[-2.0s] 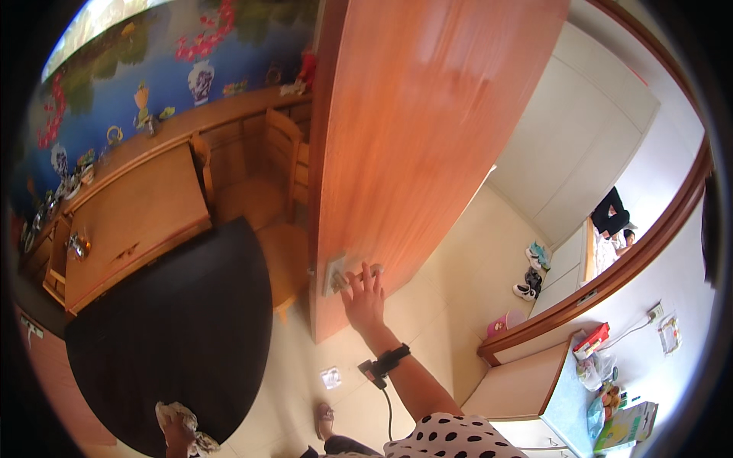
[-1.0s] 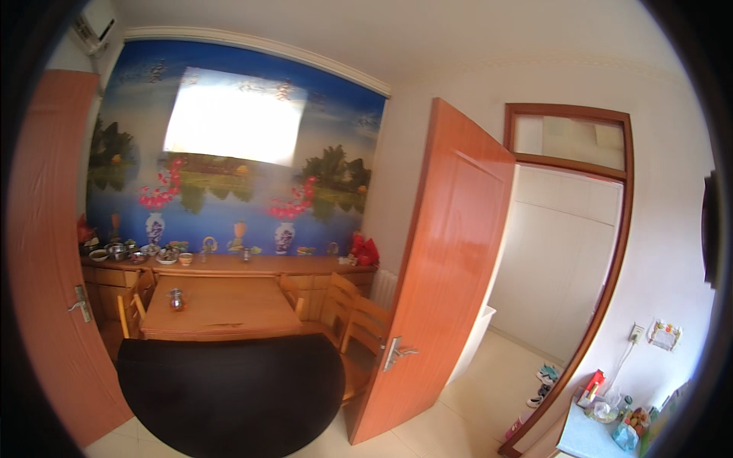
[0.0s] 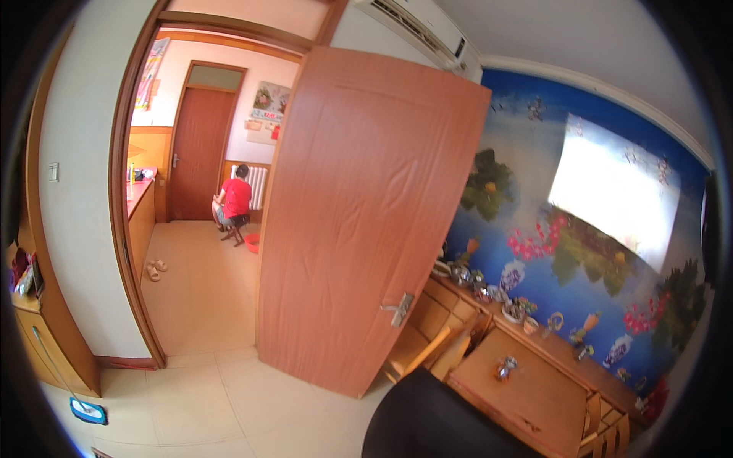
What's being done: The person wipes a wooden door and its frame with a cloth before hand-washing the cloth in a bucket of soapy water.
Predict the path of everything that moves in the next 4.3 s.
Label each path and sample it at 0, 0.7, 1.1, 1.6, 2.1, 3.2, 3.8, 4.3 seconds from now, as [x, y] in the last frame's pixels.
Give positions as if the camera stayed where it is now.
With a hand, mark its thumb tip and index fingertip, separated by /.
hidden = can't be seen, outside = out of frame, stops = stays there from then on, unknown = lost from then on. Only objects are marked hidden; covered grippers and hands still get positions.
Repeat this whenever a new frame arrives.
beige cleaning cloth: hidden hidden hidden hidden [167, 360] [170, 294] [203, 240] [213, 239]
left hand: outside [194, 384]/[190, 385] [187, 370]/[183, 369] [173, 369]/[170, 372] [173, 358]/[169, 360] [176, 292]/[166, 299] [208, 241]/[203, 239] [217, 241]/[215, 243]
right hand: outside [342, 450]/[341, 445] [305, 390]/[307, 389] [291, 353]/[294, 355] [276, 328]/[278, 332] [266, 270]/[268, 273] [263, 249]/[264, 252] [275, 251]/[276, 254]

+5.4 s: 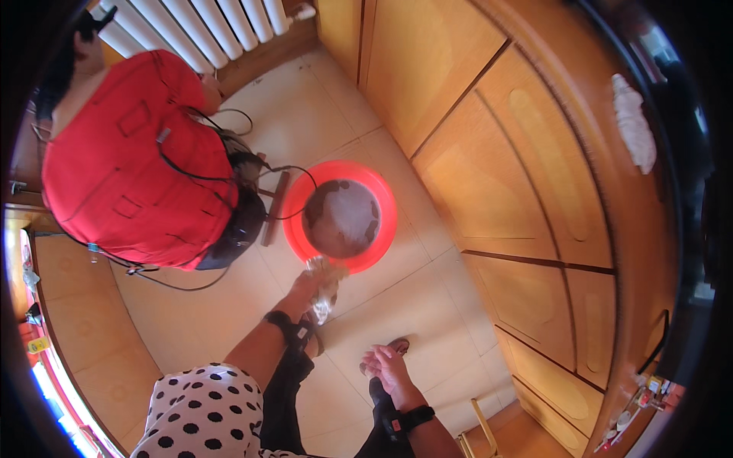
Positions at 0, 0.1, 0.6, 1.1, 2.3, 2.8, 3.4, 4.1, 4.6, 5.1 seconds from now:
beige cleaning cloth: [324, 284] [326, 264] [336, 230] [336, 230] [336, 230] [336, 230] [384, 322] [394, 308] [408, 307] [405, 314]
red plastic basin: [340, 218] [340, 218] [340, 218] [340, 223] [391, 308] [389, 319] stops
dark red cloth: hidden hidden hidden hidden hidden hidden hidden [368, 329] [397, 313] [399, 339]
left hand: [331, 273]/[336, 274] [327, 254]/[334, 256] [305, 234]/[295, 226] [273, 207]/[276, 205] [372, 251]/[371, 252] [360, 268]/[359, 263] [377, 313]/[385, 303] [364, 323]/[372, 320] [394, 301]/[398, 290] [396, 309]/[391, 308]
right hand: [375, 350]/[370, 348] [373, 343]/[368, 343] [380, 308]/[380, 305] [373, 238]/[373, 234] [398, 351]/[394, 347] [405, 353]/[404, 346] [389, 346]/[394, 346] [417, 367]/[423, 361] [426, 367]/[429, 359] [392, 340]/[392, 336]

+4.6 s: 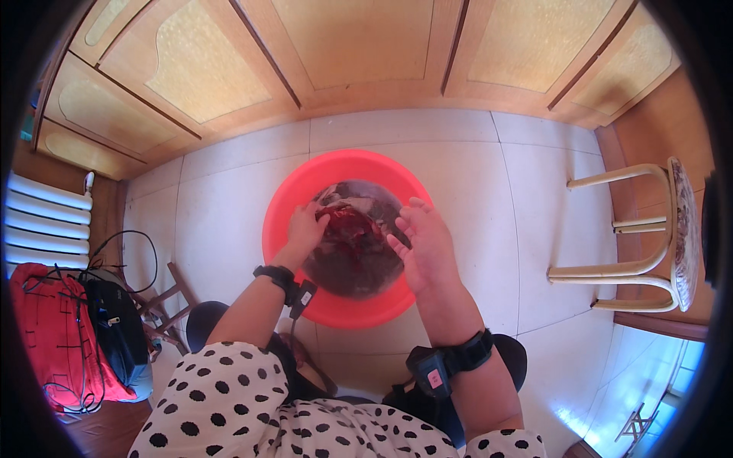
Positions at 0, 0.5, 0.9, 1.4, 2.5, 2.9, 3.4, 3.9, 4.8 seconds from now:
beige cleaning cloth: [353, 207] [356, 215] [350, 221] [366, 227] [371, 232] [375, 222] [356, 253] [367, 239] [344, 249]
dark red cloth: [347, 226] [361, 238] [382, 264] [350, 254] [301, 248] stops
left hand: [331, 222]/[324, 210] [345, 225]/[343, 232] [376, 235]/[378, 254] [331, 226]/[327, 227] [395, 255]/[391, 264] [361, 230]/[359, 210] [358, 242]/[352, 240] [390, 245]/[379, 250] [336, 246]/[328, 247]
right hand: [406, 207]/[411, 199] [363, 251]/[366, 249] [382, 223]/[361, 228] [379, 247]/[372, 247] [385, 237]/[369, 245] [388, 243]/[386, 244] [386, 246]/[383, 247] [384, 227]/[364, 231] [364, 268]/[369, 242]

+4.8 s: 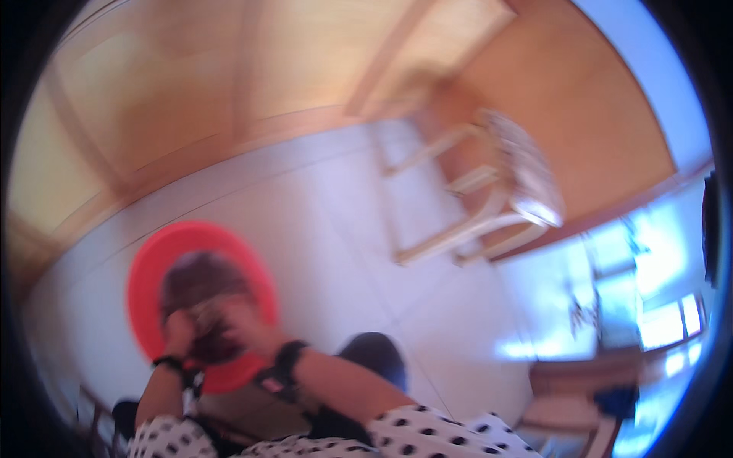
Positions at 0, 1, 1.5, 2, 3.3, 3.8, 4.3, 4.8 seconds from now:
beige cleaning cloth: [206, 317] [203, 298] [200, 307] [228, 305] [219, 311] [230, 299] stops
left hand: [201, 316]/[195, 320] [206, 297]/[206, 299] [209, 300]/[212, 300] [244, 321]/[234, 326] [185, 278]/[188, 278] [246, 311]/[218, 286] [206, 285]/[216, 282] [196, 296]/[191, 294]
right hand: [228, 328]/[223, 303] [203, 310]/[201, 305] [211, 305]/[216, 302] [216, 304]/[208, 299] [232, 286]/[215, 291] [235, 280]/[216, 283] [226, 288]/[217, 285] [244, 287]/[249, 285]

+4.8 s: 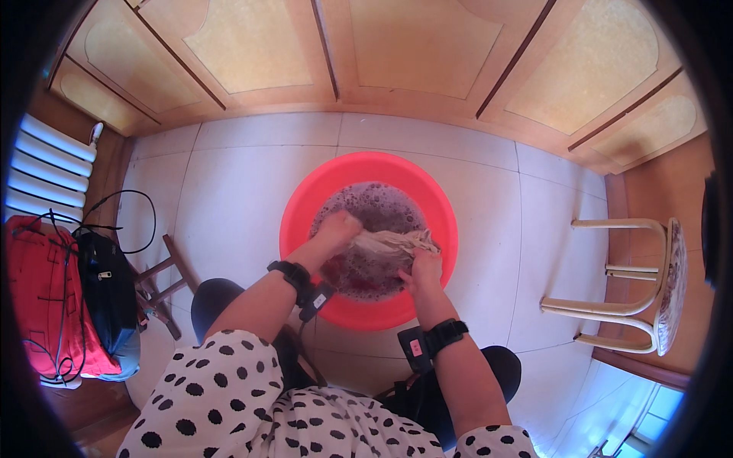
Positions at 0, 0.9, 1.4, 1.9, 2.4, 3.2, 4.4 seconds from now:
beige cleaning cloth: [389, 242] [400, 253] [384, 246] [382, 257] [406, 266] [384, 263] [378, 259]
left hand: [360, 226]/[353, 221] [396, 253]/[388, 244] [355, 248]/[362, 226] [365, 256]/[360, 250] [415, 250]/[406, 250] [370, 269]/[372, 253] [365, 255]/[358, 251]
right hand: [415, 244]/[416, 244] [412, 238]/[402, 234] [393, 267]/[391, 267] [395, 263]/[396, 261] [417, 238]/[397, 235] [399, 261]/[397, 264] [399, 259]/[397, 262]

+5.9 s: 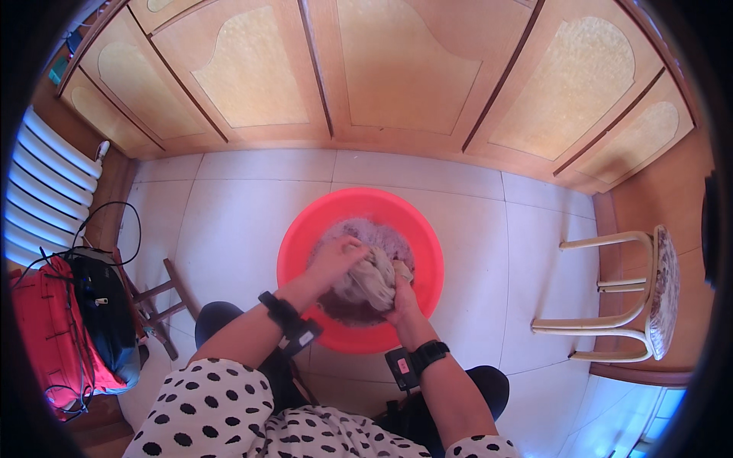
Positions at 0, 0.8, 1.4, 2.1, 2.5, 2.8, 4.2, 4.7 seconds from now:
beige cleaning cloth: [373, 278] [391, 280] [384, 271] [377, 275] [381, 289] [388, 285] [392, 286] [379, 283]
left hand: [372, 261]/[369, 264] [394, 274]/[384, 256] [356, 245]/[353, 246] [346, 256]/[347, 254] [345, 296]/[345, 289] [391, 300]/[388, 297] [358, 287]/[356, 279] [408, 309]/[395, 308]
right hand: [394, 268]/[376, 264] [402, 261]/[384, 254] [400, 267]/[401, 271] [383, 289]/[392, 284] [376, 302]/[387, 297] [397, 278]/[380, 287] [390, 299]/[389, 296] [402, 269]/[382, 268]

